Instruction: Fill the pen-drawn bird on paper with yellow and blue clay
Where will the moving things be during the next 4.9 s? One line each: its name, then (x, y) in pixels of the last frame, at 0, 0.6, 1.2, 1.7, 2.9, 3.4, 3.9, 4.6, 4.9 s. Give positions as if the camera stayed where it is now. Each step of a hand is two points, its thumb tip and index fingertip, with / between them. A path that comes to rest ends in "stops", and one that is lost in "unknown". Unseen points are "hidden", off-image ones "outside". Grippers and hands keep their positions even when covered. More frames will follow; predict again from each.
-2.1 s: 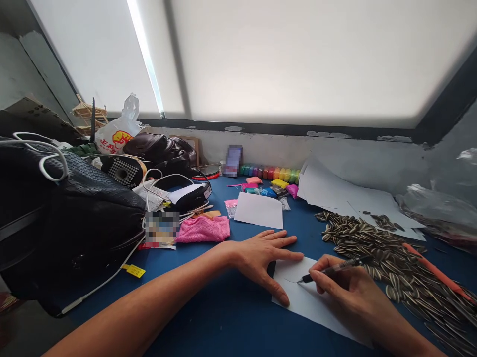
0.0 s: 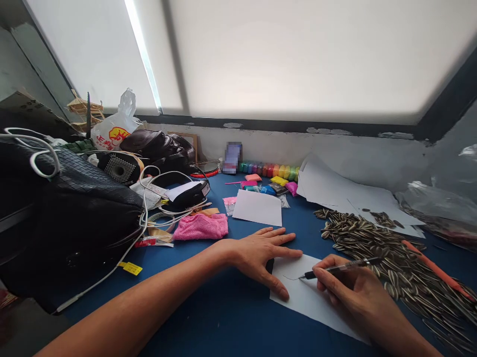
black pen: (340, 269) (343, 267) (351, 269) (353, 272) (359, 280) (355, 281) (361, 278) (366, 276) (370, 277)
right hand: (311, 268)/(318, 287) (313, 266)/(320, 287) (321, 266)/(326, 288) (326, 267)/(334, 287) (325, 274)/(327, 287) (320, 277)/(319, 284) (326, 273)/(329, 287) (337, 273)/(346, 294) (338, 272)/(346, 293)

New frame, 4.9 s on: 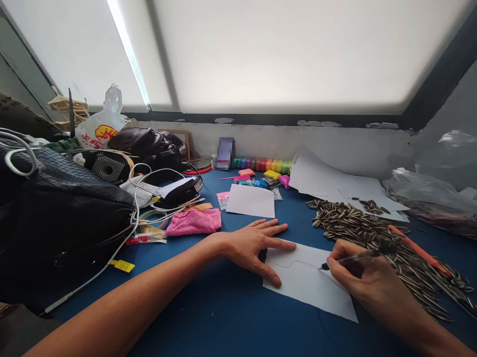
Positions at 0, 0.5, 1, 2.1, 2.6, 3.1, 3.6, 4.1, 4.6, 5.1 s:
black pen: (357, 258) (359, 260) (358, 263) (353, 267) (329, 283) (323, 281) (324, 281) (329, 282) (315, 250) (321, 255)
right hand: (328, 256)/(335, 276) (331, 261)/(343, 282) (330, 267)/(345, 283) (328, 271)/(344, 284) (300, 277)/(291, 269) (293, 277)/(286, 273) (293, 276)/(288, 273) (296, 277)/(292, 274) (296, 258)/(295, 263) (292, 258)/(292, 264)

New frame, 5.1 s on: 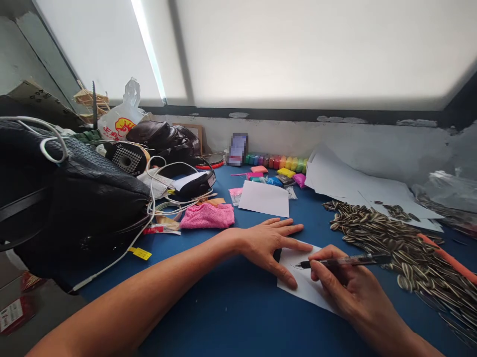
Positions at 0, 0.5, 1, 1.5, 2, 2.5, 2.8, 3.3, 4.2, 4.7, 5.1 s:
black pen: (344, 262) (337, 264) (337, 262) (343, 263) (350, 264) (354, 266) (357, 266) (360, 266) (377, 253) (377, 267) (364, 269)
right hand: (311, 262)/(310, 267) (306, 266)/(303, 266) (307, 265)/(304, 270) (310, 265)/(313, 280) (318, 266)/(324, 286) (329, 269)/(336, 289) (333, 271)/(343, 291) (337, 278)/(349, 292) (348, 266)/(362, 281) (336, 264)/(337, 272) (326, 269)/(323, 275)

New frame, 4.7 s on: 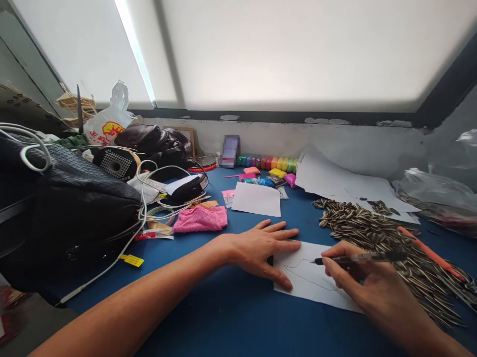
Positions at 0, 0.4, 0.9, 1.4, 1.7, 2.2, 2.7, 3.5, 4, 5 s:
black pen: (358, 259) (347, 262) (345, 259) (346, 266) (357, 257) (359, 253) (371, 269) (361, 275) (352, 278) (347, 277)
right hand: (321, 258)/(323, 266) (313, 263)/(311, 270) (312, 262)/(313, 272) (310, 266)/(315, 283) (324, 260)/(329, 280) (330, 252)/(334, 270) (329, 252)/(330, 262) (322, 259)/(329, 285) (315, 261)/(319, 285) (310, 261)/(315, 284)

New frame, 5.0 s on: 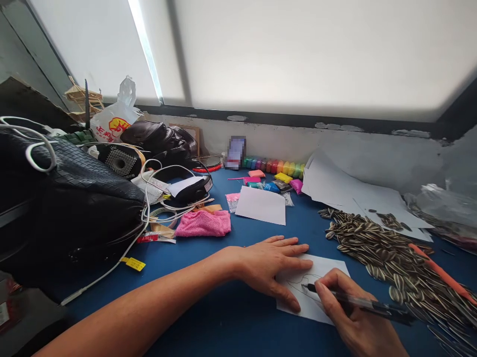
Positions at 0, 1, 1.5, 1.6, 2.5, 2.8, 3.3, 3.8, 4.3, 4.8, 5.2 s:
black pen: (356, 301) (364, 302) (369, 295) (369, 296) (364, 294) (362, 294) (363, 296) (369, 296) (368, 297) (372, 299) (376, 295)
right hand: (316, 280)/(321, 304) (322, 280)/(326, 303) (331, 277)/(336, 296) (329, 278)/(333, 295) (325, 278)/(329, 296) (324, 279)/(327, 295) (325, 277)/(325, 291) (329, 276)/(332, 295) (328, 275)/(331, 294) (329, 277)/(334, 297) (332, 275)/(337, 295)

